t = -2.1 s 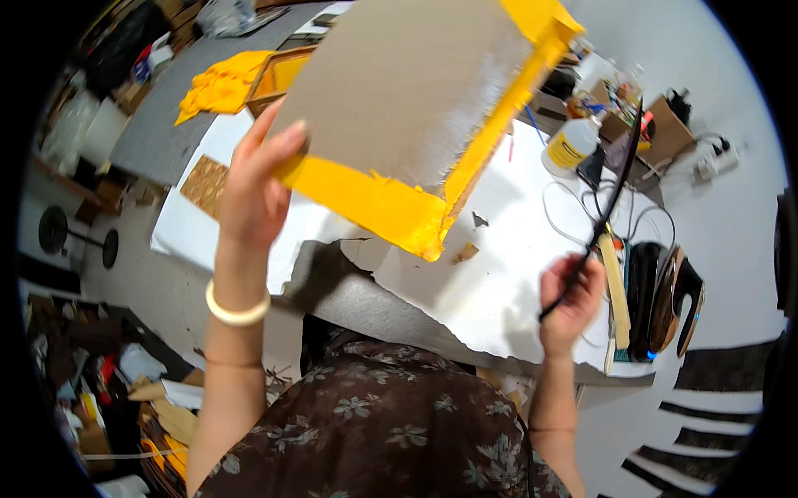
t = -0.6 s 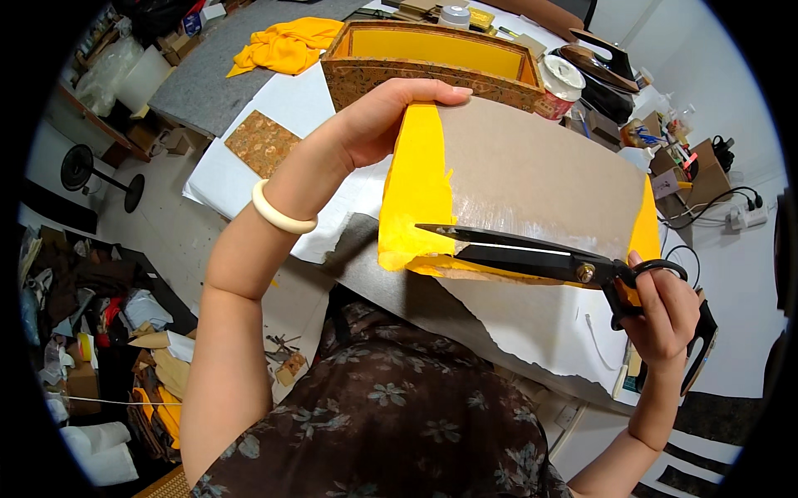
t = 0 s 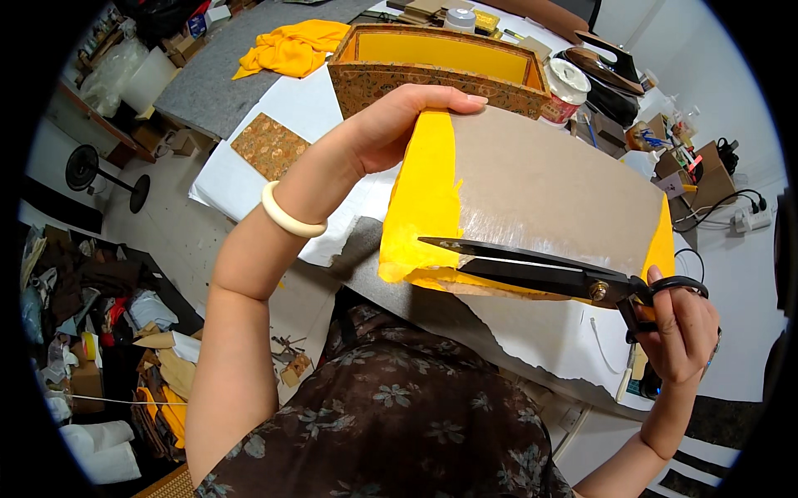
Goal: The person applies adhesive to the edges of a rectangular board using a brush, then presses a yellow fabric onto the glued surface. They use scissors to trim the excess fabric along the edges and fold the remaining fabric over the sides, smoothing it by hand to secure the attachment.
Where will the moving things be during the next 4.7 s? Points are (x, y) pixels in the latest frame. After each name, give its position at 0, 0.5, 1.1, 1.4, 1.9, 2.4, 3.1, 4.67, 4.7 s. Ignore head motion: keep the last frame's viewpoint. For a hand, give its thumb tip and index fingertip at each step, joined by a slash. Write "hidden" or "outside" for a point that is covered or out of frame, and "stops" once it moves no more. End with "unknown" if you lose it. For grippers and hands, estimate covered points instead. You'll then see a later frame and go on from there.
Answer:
board covered with yellow fabric: (530, 205) (527, 213) (528, 224) (527, 226) (521, 205) (576, 130) (558, 105) (541, 96) (539, 95)
large black scissors: (592, 288) (602, 265) (603, 257) (604, 256) (643, 259) (647, 348) (640, 316) (651, 299) (652, 298)
left hand: (481, 105)/(483, 122) (483, 131)/(486, 154) (478, 155)/(480, 191) (482, 159)/(484, 190) (453, 132)/(465, 159) (439, 44)/(472, 72) (429, 45)/(461, 75) (406, 45)/(447, 63) (403, 44)/(445, 61)
right hand: (645, 305)/(658, 278) (629, 315)/(659, 265) (632, 320)/(654, 265) (633, 328)/(657, 271) (657, 330)/(691, 268) (596, 404)/(642, 365) (591, 367)/(635, 335) (599, 355)/(649, 317) (600, 355)/(650, 317)

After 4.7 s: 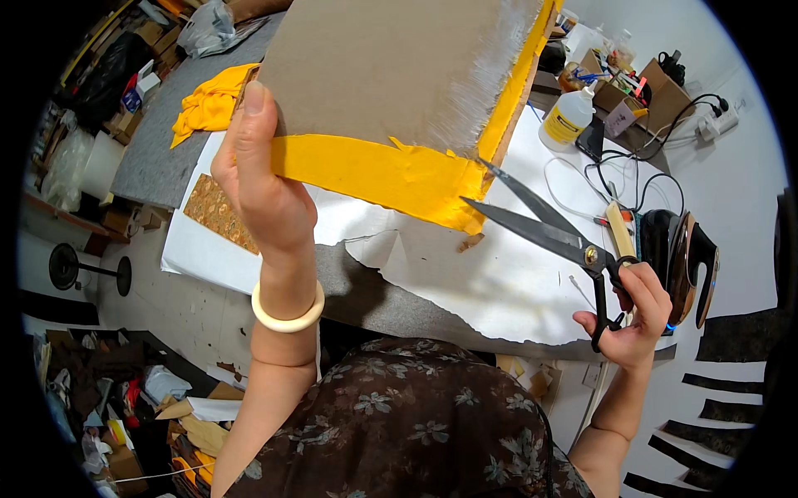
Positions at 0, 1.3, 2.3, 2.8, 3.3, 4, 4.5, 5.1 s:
board covered with yellow fabric: (393, 81) (390, 80) (333, 85) (313, 117) (449, 158) (451, 176) (420, 224) (429, 229)
large black scissors: (587, 254) (574, 257) (583, 256) (559, 225) stops
small brown and yellow fabric scraps: (470, 242) (470, 242) (470, 242) (470, 242) (560, 403) hidden hidden hidden
left hand: (242, 99)/(290, 92) (242, 100)/(288, 93) (199, 136)/(235, 112) (184, 179)/(223, 142) (310, 163)/(350, 151) (321, 227)/(324, 165) (340, 254)/(327, 216) (332, 207)/(338, 181)
right hand: (576, 317)/(620, 263) (587, 297)/(609, 262) (591, 295)/(612, 276) (523, 254)/(530, 231) (553, 391)/(553, 349) (568, 225)/(561, 198) (519, 201)/(511, 195) (532, 207)/(522, 193)

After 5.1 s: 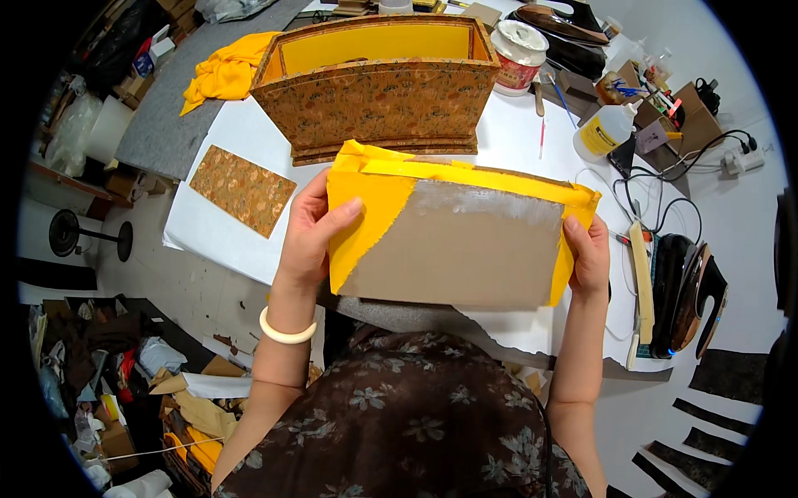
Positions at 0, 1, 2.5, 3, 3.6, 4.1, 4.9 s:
wooden-handled glue brush: (539, 96) (539, 96) (552, 38) (595, 51) (450, 105) (458, 130) (469, 173)
left hand: (360, 202)/(367, 171) (369, 245)/(374, 204) (397, 230)/(397, 191) (410, 228)/(407, 187) (424, 235)/(422, 190) (422, 235)/(421, 190) (419, 239)/(417, 191)
right hand: (567, 221)/(557, 205) (546, 233)/(534, 226) (555, 24)/(563, 31) (618, 46)/(610, 40) (471, 92)/(458, 105) (486, 109)/(476, 117) (507, 191)/(504, 186)

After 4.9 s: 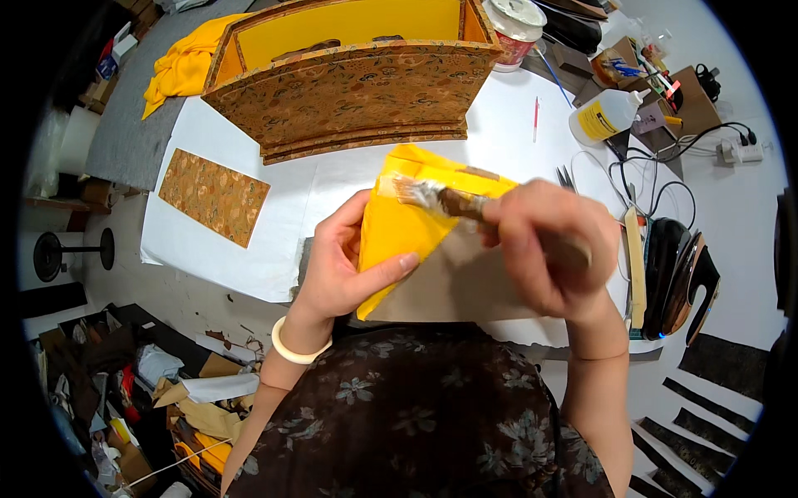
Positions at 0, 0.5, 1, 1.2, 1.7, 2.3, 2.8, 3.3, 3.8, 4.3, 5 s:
board covered with yellow fabric: (459, 255) (476, 250) (472, 255) (461, 246) (443, 229) (439, 228) (435, 229) (436, 227) (431, 224) (445, 216) (457, 230)
wooden-handled glue brush: (480, 209) (552, 248) (503, 235) (633, 279) (604, 214) (635, 217) (602, 218) (607, 215) (557, 76) hidden hidden
left hand: (414, 259)/(408, 199) (407, 263)/(399, 199) (408, 267)/(396, 201) (383, 259)/(372, 199) (346, 236)/(340, 193) (342, 239)/(336, 195) (336, 239)/(331, 198) (337, 239)/(333, 197) (336, 249)/(326, 200) (348, 250)/(331, 187) (368, 269)/(374, 244)
right hand: (518, 219)/(516, 215) (573, 259)/(558, 245) (524, 258)/(522, 247) (659, 299)/(649, 288) (626, 216)/(611, 211) (648, 244)/(635, 231) (614, 223)/(614, 221) (613, 215)/(614, 216) (558, 78)/(564, 79) (555, 240)/(543, 179) (544, 304)/(544, 229)

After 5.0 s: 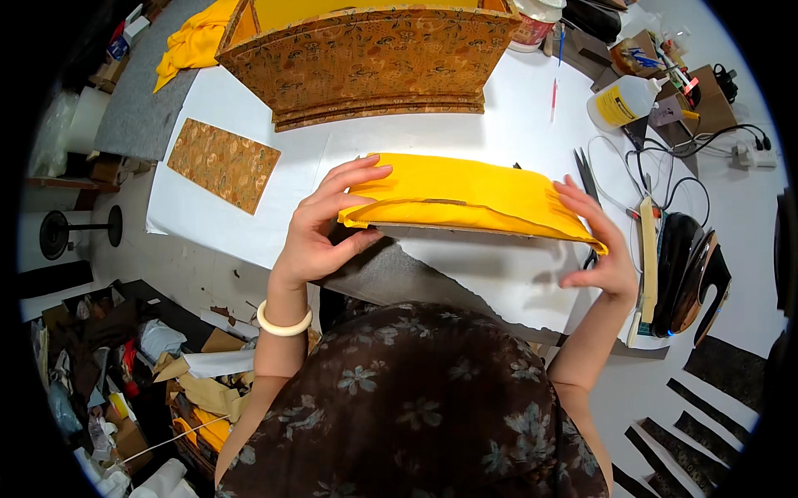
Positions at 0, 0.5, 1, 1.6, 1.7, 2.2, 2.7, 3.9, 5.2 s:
board covered with yellow fabric: (471, 199) (458, 197) (452, 203) (455, 207) (455, 207) (502, 193) (531, 192) (533, 184) (528, 170)
left hand: (377, 235)/(385, 207) (371, 229)/(382, 219) (357, 243)/(362, 206) (333, 244)/(330, 190) (342, 240)/(345, 184) (450, 251)/(458, 213) (504, 303)/(521, 246) (502, 283)/(515, 271) (480, 252)/(483, 246)
right hand: (557, 283)/(561, 205) (459, 248)/(455, 204) (470, 253)/(456, 237) (613, 236)/(617, 224) (625, 254)/(625, 240) (533, 279)/(517, 280) (572, 282)/(526, 277) (519, 274)/(515, 250) (506, 256)/(515, 247)

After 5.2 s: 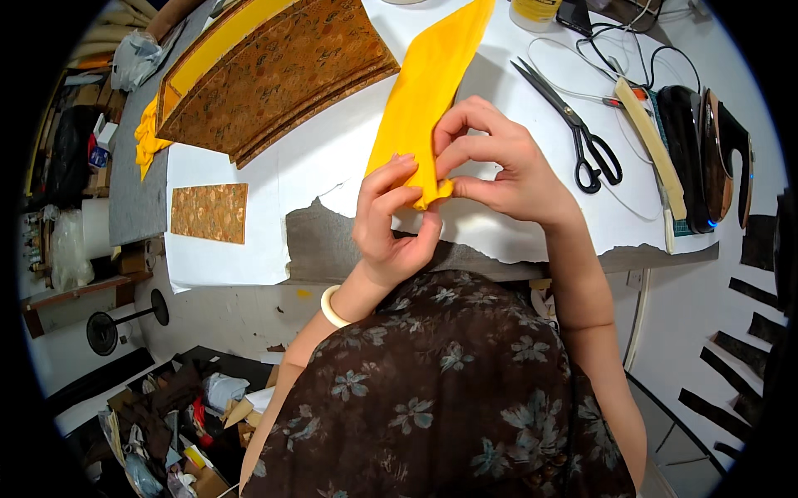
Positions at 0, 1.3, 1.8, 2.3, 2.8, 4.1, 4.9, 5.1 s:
board covered with yellow fabric: (424, 93) (425, 97) (424, 110) (426, 109) (426, 113) (421, 111) (454, 98) (459, 91)
left hand: (430, 197)/(418, 188) (447, 215)/(415, 171) (419, 204)/(404, 146) (422, 204)/(400, 141) (434, 200)/(408, 139) (432, 201)/(411, 140) (420, 208)/(402, 157) (415, 199)/(409, 169)
right hand: (449, 188)/(446, 173) (452, 167)/(447, 159) (463, 160)/(455, 153) (463, 162)/(457, 150) (444, 199)/(461, 167) (454, 171)/(452, 153) (452, 190)/(452, 161) (443, 184)/(444, 173)

